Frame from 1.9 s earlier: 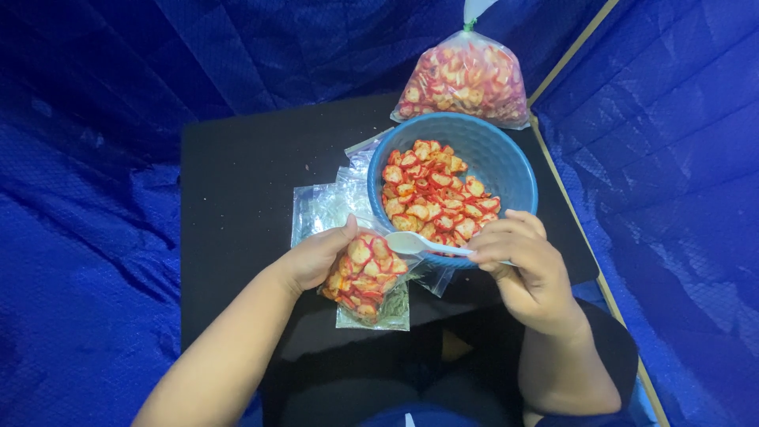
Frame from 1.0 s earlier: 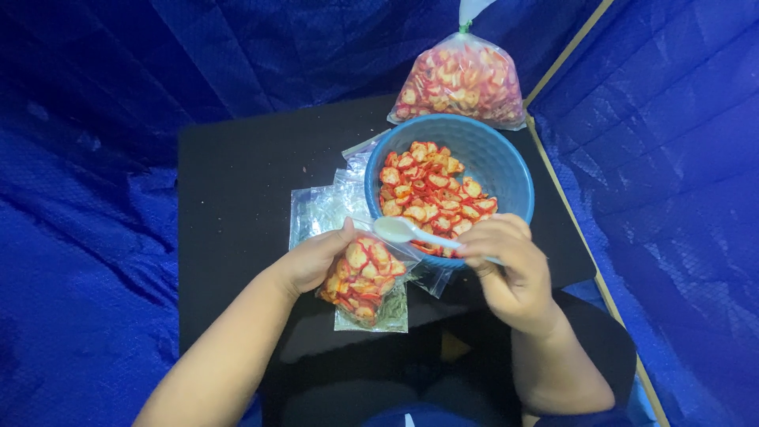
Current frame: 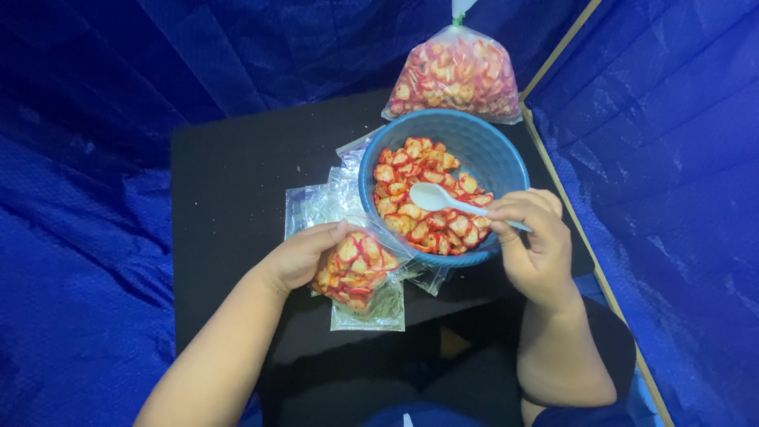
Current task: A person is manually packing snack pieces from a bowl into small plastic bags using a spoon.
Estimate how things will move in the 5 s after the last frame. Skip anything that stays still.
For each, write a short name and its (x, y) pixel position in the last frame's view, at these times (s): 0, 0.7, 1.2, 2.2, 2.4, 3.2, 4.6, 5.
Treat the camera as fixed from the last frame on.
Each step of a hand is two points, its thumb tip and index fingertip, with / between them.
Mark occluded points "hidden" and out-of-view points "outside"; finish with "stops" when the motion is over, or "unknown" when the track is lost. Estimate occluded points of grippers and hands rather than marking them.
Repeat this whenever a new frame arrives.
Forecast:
white plastic spoon: (463, 208) (446, 221) (448, 220) (419, 234) (447, 212) (455, 232) stops
small clear bag of snacks: (355, 268) (355, 270) (356, 268) (359, 270) (359, 271) (343, 245) (365, 285) (366, 286)
left hand: (345, 223)/(372, 237) (346, 224)/(372, 238) (346, 224)/(372, 238) (346, 221)/(379, 241) (357, 245)/(376, 238) (329, 212)/(352, 210) (353, 295)/(355, 273) (358, 295)/(357, 272)
right hand: (489, 220)/(491, 218) (478, 234)/(476, 233) (482, 230)/(479, 228) (452, 256)/(450, 252) (478, 237)/(476, 233) (455, 321)/(456, 261) (383, 294)/(374, 274) (392, 283)/(374, 269)

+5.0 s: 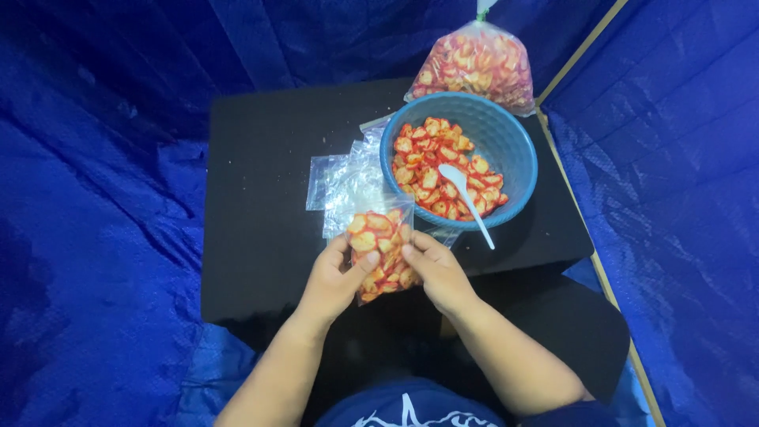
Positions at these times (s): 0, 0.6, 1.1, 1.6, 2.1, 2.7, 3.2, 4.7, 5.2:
small clear bag of snacks: (381, 250) (382, 254) (390, 244) (372, 256) (381, 258) (385, 263) (376, 256) (383, 259) (385, 267)
left hand: (373, 256)/(373, 237) (365, 254)/(370, 239) (392, 283)/(366, 235) (367, 273)/(368, 236) (375, 272)/(382, 256) (366, 263)/(383, 256) (374, 269)/(378, 248) (377, 280)/(377, 268) (371, 266)/(381, 273)
right hand: (406, 249)/(389, 237) (395, 265)/(388, 243) (393, 275)/(392, 235) (402, 279)/(405, 238) (402, 266)/(392, 245) (414, 256)/(400, 235) (402, 278)/(394, 237) stops

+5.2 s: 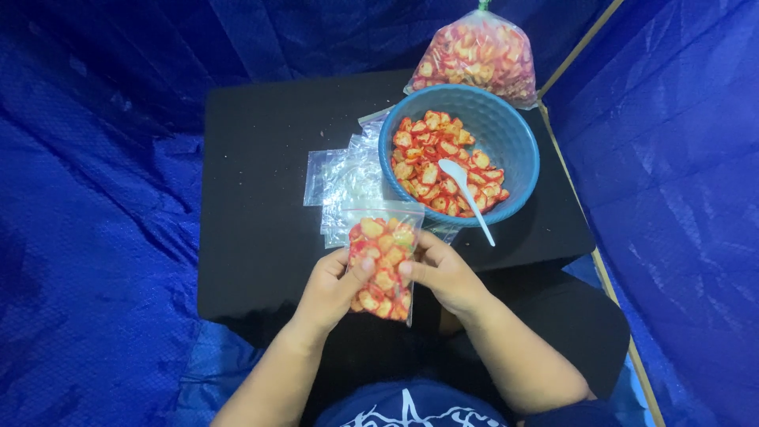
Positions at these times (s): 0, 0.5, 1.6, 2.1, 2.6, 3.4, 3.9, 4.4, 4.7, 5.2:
small clear bag of snacks: (383, 262) (377, 254) (377, 269) (375, 262) (374, 259) (385, 256) (376, 254) (347, 220) (355, 214) (358, 211)
left hand: (369, 262)/(379, 268) (368, 262)/(374, 253) (377, 275)/(378, 244) (374, 269)/(375, 237) (365, 287)/(370, 236) (363, 255)/(378, 235) (372, 263)/(375, 238) (355, 211)/(363, 190) (362, 215)/(374, 190) (396, 244)/(362, 163)
right hand: (402, 270)/(392, 232) (397, 278)/(390, 231) (401, 260)/(391, 234) (398, 262)/(392, 232) (391, 280)/(391, 229) (396, 269)/(396, 228) (396, 264)/(389, 233) (388, 288)/(386, 240) (458, 285)/(463, 260) (493, 242)/(511, 214)

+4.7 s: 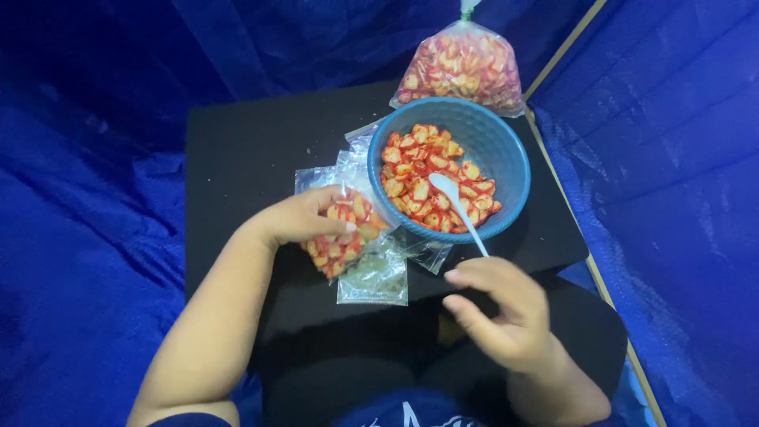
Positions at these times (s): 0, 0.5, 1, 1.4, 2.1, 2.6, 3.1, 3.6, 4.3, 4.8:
white plastic spoon: (460, 211) (460, 211) (460, 211) (460, 209) (460, 203) (447, 217) (442, 216) (444, 210) (431, 207) (439, 208)
small clear bag of snacks: (344, 230) (347, 227) (345, 227) (361, 230) (364, 222) stops
left hand: (351, 231)/(362, 205) (387, 259)/(349, 178) (356, 240)/(346, 177) (379, 255)/(372, 186) (382, 243)/(368, 182) stops
right hand: (451, 303)/(455, 277) (484, 257)/(500, 228) (515, 263)/(482, 239) (475, 271)/(463, 245) (507, 245)/(501, 230) (502, 247)/(482, 227) (487, 248)/(472, 232) (496, 234)/(480, 222) (472, 238)/(455, 221) (495, 228)/(474, 214)

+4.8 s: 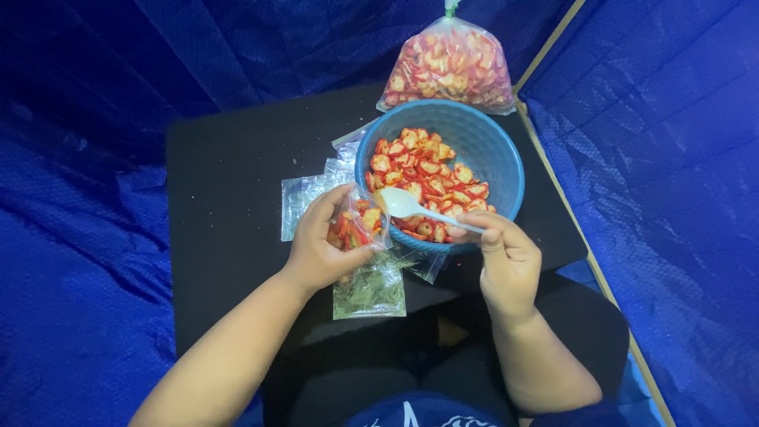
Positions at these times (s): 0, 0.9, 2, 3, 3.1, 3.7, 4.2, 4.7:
white plastic spoon: (431, 215) (429, 225) (414, 229) (412, 229) (409, 231) (461, 195) (463, 210) (449, 227)
right hand: (490, 233)/(468, 218) (466, 253)/(454, 233) (440, 269)/(433, 248) (453, 265)/(447, 255) (453, 267)/(441, 258) (485, 222)/(483, 216) (494, 231)/(491, 222) (485, 238)/(478, 226)

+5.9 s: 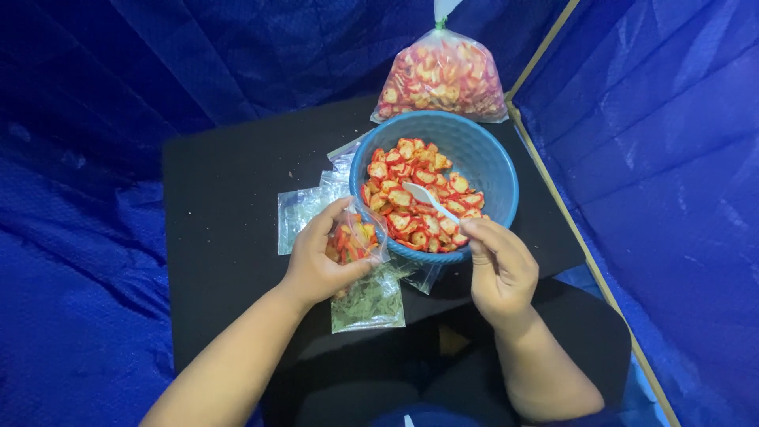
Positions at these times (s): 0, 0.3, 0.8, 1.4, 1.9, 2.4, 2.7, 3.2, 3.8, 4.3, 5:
white plastic spoon: (441, 210) (441, 219) (408, 235) (419, 235) (430, 231) (399, 239) (426, 230) (428, 237) (431, 234) (430, 226) (428, 237)
left hand: (374, 264)/(353, 201) (373, 264)/(352, 200) (375, 264)/(351, 200) (373, 262)/(352, 199) (373, 262)/(350, 199) (371, 262)/(349, 199) (371, 260)/(350, 198) (375, 264)/(349, 199) (377, 264)/(350, 199) (371, 253)/(337, 193) (367, 254)/(320, 188)
right hand: (474, 236)/(469, 226) (476, 248)/(473, 236) (439, 267)/(428, 255) (452, 257)/(442, 247) (466, 245)/(456, 232) (438, 281)/(413, 262) (468, 240)/(456, 228) (479, 260)/(468, 244) (473, 262)/(468, 250) (459, 262)/(444, 251) (376, 326)/(381, 278)

